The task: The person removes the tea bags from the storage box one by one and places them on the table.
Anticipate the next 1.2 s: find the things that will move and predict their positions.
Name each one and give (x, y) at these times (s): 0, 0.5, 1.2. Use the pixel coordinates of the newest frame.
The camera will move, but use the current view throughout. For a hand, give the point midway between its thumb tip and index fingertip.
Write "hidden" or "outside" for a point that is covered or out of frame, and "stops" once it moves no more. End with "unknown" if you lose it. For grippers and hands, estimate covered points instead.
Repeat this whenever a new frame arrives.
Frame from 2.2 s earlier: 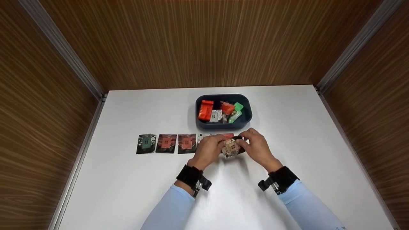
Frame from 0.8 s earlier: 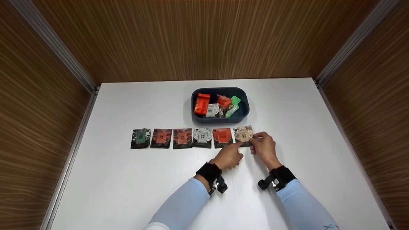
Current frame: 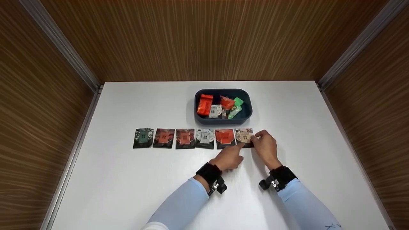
left hand: (246, 147) (223, 119) (215, 113)
right hand: (258, 134) (236, 116) (220, 113)

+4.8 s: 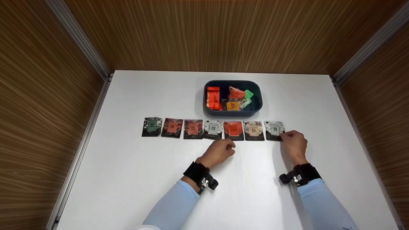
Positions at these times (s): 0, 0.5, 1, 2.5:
left hand: (238, 148) (237, 147) (230, 131) (230, 106)
right hand: (285, 133) (286, 132) (279, 120) (241, 96)

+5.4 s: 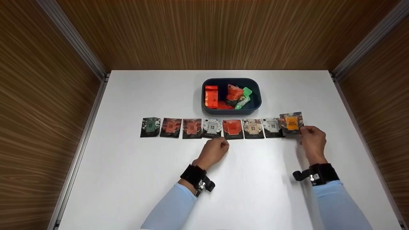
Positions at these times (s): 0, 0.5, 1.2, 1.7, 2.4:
left hand: (231, 145) (230, 145) (231, 144) (223, 116) (225, 102)
right hand: (304, 126) (307, 129) (308, 126) (267, 111) (235, 95)

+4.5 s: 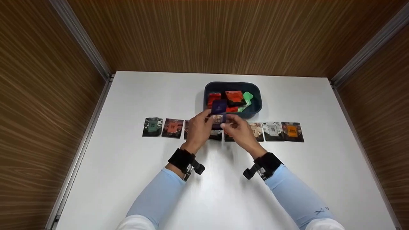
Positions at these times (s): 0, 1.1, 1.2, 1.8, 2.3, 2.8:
purple tea pouch: (219, 114) (159, 152) (154, 151) (151, 145) stops
left hand: (218, 112) (160, 148) (154, 148) (151, 145) (158, 133) (194, 113)
right hand: (227, 119) (232, 135) (231, 135) (234, 134) (240, 126) (246, 106)

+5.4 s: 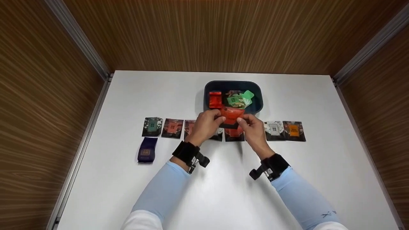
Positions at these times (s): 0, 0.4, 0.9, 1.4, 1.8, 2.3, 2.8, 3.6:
red and black tea bag: (231, 117) (225, 131) (209, 144) (177, 149) (173, 149) stops
left hand: (228, 117) (219, 128) (206, 140) (168, 145) (164, 145) (177, 143) (177, 140) (223, 105)
right hand: (242, 118) (233, 131) (229, 138) (234, 135) (235, 135) (235, 135) (235, 133) (242, 98)

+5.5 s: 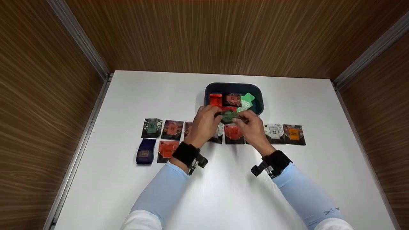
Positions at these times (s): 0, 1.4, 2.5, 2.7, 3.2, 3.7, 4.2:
light green floral tea bag: (228, 117) (206, 160) (196, 157) (197, 157) (199, 151) stops
left hand: (225, 112) (198, 155) (185, 153) (187, 149) (212, 142) (226, 115) (231, 108)
right hand: (237, 117) (219, 154) (220, 153) (220, 152) (230, 138) (238, 115) (243, 103)

